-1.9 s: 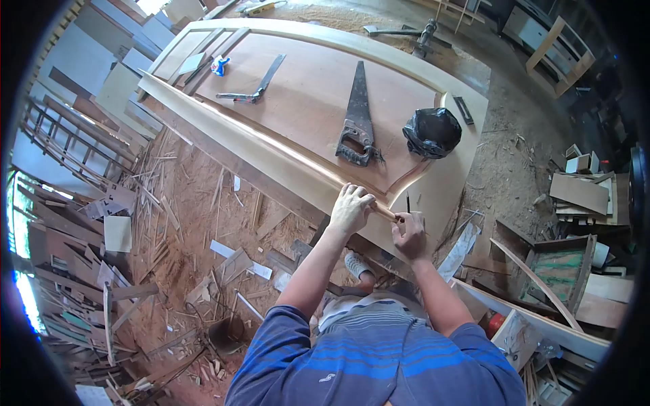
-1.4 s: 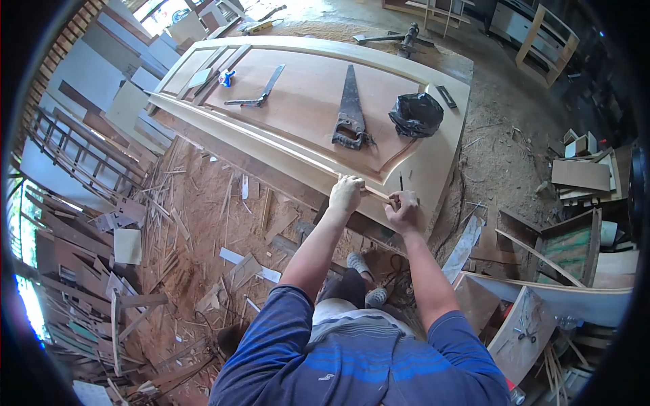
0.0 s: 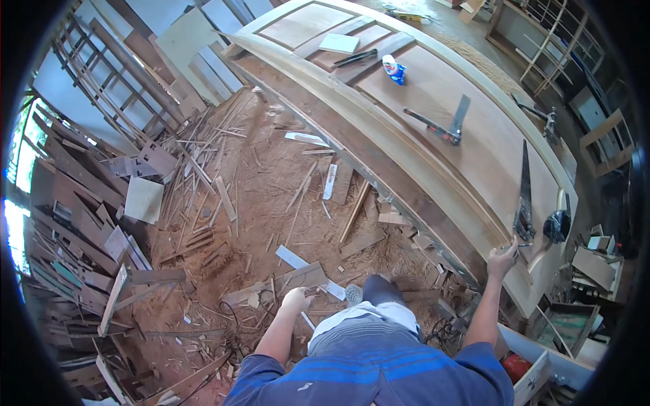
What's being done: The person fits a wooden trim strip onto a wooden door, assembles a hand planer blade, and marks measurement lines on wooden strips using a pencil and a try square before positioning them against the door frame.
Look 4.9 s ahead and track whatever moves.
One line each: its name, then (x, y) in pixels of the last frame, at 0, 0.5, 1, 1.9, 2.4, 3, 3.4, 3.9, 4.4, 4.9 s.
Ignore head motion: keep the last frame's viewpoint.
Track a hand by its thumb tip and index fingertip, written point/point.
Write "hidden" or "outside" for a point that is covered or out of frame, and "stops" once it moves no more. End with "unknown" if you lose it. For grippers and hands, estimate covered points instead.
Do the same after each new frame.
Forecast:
long wooden molding strip: hidden hidden hidden (119, 71) (119, 71) (89, 77) (87, 78) (100, 67) (138, 35) (180, 25)
black pencil: (521, 246) (398, 117) (309, 72) (173, 71) (143, 76) (123, 91) (121, 91) (123, 80) (141, 63) hidden
left hand: (314, 298)/(310, 292) (271, 259)/(266, 257) (252, 230)/(252, 231) (176, 93)/(176, 97) (145, 108)/(145, 110) (111, 98)/(109, 99) (112, 97)/(110, 100) (111, 70)/(111, 72) (125, 43)/(131, 39) (149, 33)/(154, 27)
right hand: (498, 250)/(516, 235) (388, 119)/(390, 112) (305, 73)/(303, 71) (140, 92)/(137, 88) (141, 84)/(141, 81) (121, 95)/(121, 94) (119, 95)/(120, 94) (121, 85)/(122, 82) (139, 63)/(142, 62) (155, 65)/(160, 64)

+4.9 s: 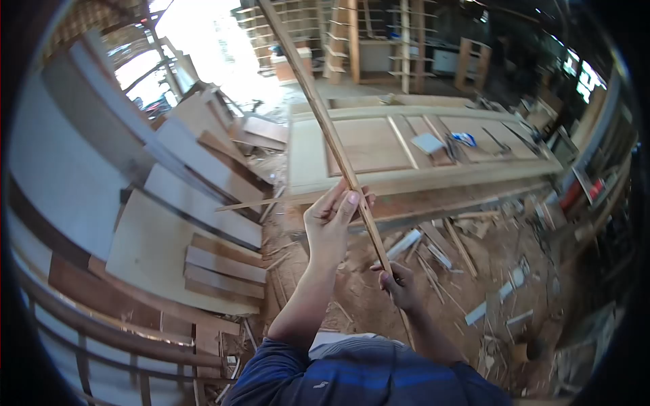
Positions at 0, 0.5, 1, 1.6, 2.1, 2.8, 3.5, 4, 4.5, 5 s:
wooden trim strip: (406, 181) (406, 181) (406, 181) (406, 181) (406, 181) (528, 159) stops
long wooden molding strip: (347, 173) (452, 153) (504, 145) (551, 153) (563, 158) (569, 148) (567, 144) (560, 145) stops
black pencil: hidden hidden hidden (566, 197) (576, 180) (575, 177) (567, 174) (563, 173) (563, 172) (564, 162)
left hand: (349, 195)/(349, 177) (466, 155)/(463, 140) (516, 139)/(515, 134) (562, 164)/(559, 152) (570, 171)/(568, 166) (552, 160)/(550, 155) (548, 159)/(546, 157) (547, 161)/(545, 158) (554, 161)/(549, 150) (554, 161)/(549, 150)
right hand: (382, 272)/(373, 268) (473, 222)/(467, 219) (517, 195)/(515, 198) (564, 196)/(561, 199) (572, 177)/(572, 178) (572, 174)/(573, 179) (564, 173)/(565, 175) (560, 172)/(561, 173) (560, 172)/(561, 172) (561, 161)/(561, 161)

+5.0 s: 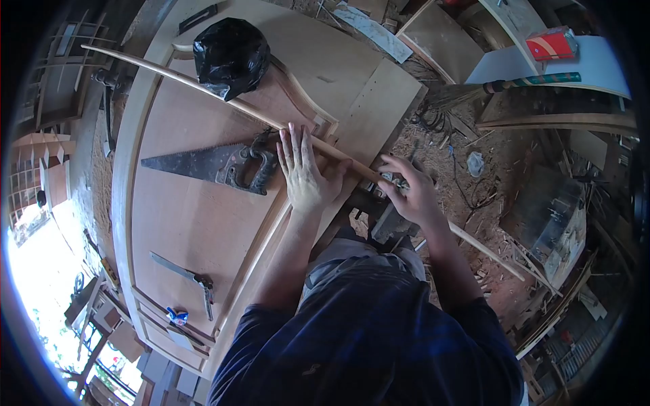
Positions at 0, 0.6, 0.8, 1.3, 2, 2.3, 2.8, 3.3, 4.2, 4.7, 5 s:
long wooden molding strip: (330, 151) (330, 151) (330, 151) (331, 151) (327, 149) (327, 149) (331, 152) (356, 152) (600, 144) (614, 167) (618, 164)
black pencil: (408, 162) (365, 147) (367, 148) (375, 150) (384, 162) (381, 163) (380, 155) (431, 178) (564, 166) (571, 169) (574, 170)
right hand: (381, 181)/(384, 162) (357, 139)/(347, 141) (356, 140)/(348, 142) (363, 141)/(356, 143) (337, 182)/(329, 168) (336, 185)/(330, 171) (365, 179)/(366, 162) (414, 205)/(422, 197) (582, 167)/(580, 163) (593, 177)/(590, 178) (593, 178)/(590, 178)

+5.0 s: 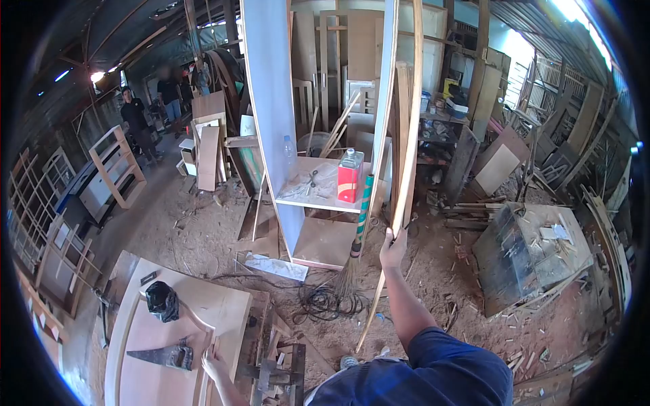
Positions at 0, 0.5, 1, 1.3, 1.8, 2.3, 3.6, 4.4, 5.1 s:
wooden trim strip: (204, 391) (204, 391) outside outside outside outside outside outside outside
long wooden molding strip: (407, 183) (394, 209) (360, 245) stops
black pencil: (370, 249) (388, 240) (267, 319) (204, 330) (183, 324) (183, 324) (202, 382) (206, 390) (237, 386)
try square with orange handle: outside outside outside outside outside outside outside outside (225, 396)
left hand: (218, 355)/(212, 346) (217, 355)/(212, 347) (212, 353)/(207, 349) (213, 361)/(207, 357) (208, 383)/(205, 380) outside outside outside outside
right hand: (390, 229)/(396, 230) (378, 233)/(394, 224) (247, 320)/(248, 317) (196, 335)/(200, 332) (185, 361)/(177, 359) (187, 364)/(180, 363) (197, 388)/(200, 384) (200, 397)/(204, 394) (230, 391)/(231, 390)

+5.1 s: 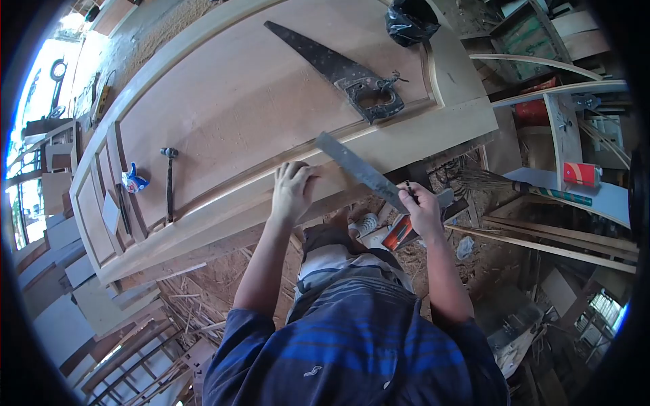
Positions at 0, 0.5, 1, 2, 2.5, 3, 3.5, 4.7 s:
wooden trim strip: (208, 223) (205, 225) (207, 221) (208, 221) (207, 220) (210, 212) (216, 203) (216, 201)
black pencil: (412, 193) (371, 198) (406, 179) (397, 182) (340, 217) (298, 222) (288, 221) (289, 225)
try square with orange handle: (378, 183) (333, 195) (366, 165) (358, 168) (317, 195) (295, 186) stops
left hand: (315, 181)/(315, 170) (291, 193)/(275, 166) (284, 184)/(280, 178) (285, 183)/(281, 177) (288, 188)/(281, 181) (295, 188)/(301, 160) stops
right hand: (402, 192)/(399, 189) (359, 197)/(355, 195) (392, 176)/(387, 175) (385, 178)/(381, 178) (329, 219)/(333, 212) (292, 223)/(297, 211) (283, 221)/(289, 209) (282, 222)/(290, 211)

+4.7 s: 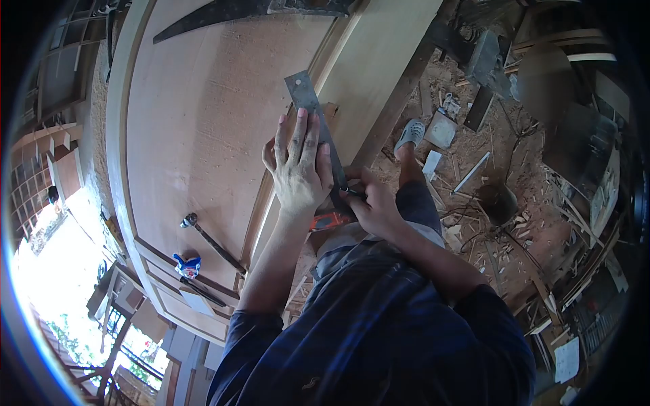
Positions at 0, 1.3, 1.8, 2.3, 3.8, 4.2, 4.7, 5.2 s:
wooden trim strip: (264, 225) (263, 230) (264, 230) (264, 231) (251, 273) (258, 284) (258, 301) (263, 286)
black pencil: (353, 192) (398, 157) (353, 152) (353, 151) (375, 32) (262, 45) (240, 97) (240, 97)
try square with orange handle: (327, 152) (328, 154) (329, 154) (329, 155) (316, 45) (236, 71) (242, 73) (242, 73)
left hand: (321, 147)/(313, 116) (325, 148)/(313, 117) (326, 146)/(314, 117) (326, 146)/(313, 117) (317, 162)/(302, 150) (322, 163)/(298, 150) (322, 176)/(295, 162) (203, 304)/(205, 317)
right hand: (345, 195)/(343, 177) (386, 148)/(379, 140) (341, 148)/(336, 130) (343, 149)/(336, 132) (341, 61)/(343, 55) (267, 93)/(239, 79) (322, 152)/(305, 147) (315, 160)/(297, 147)

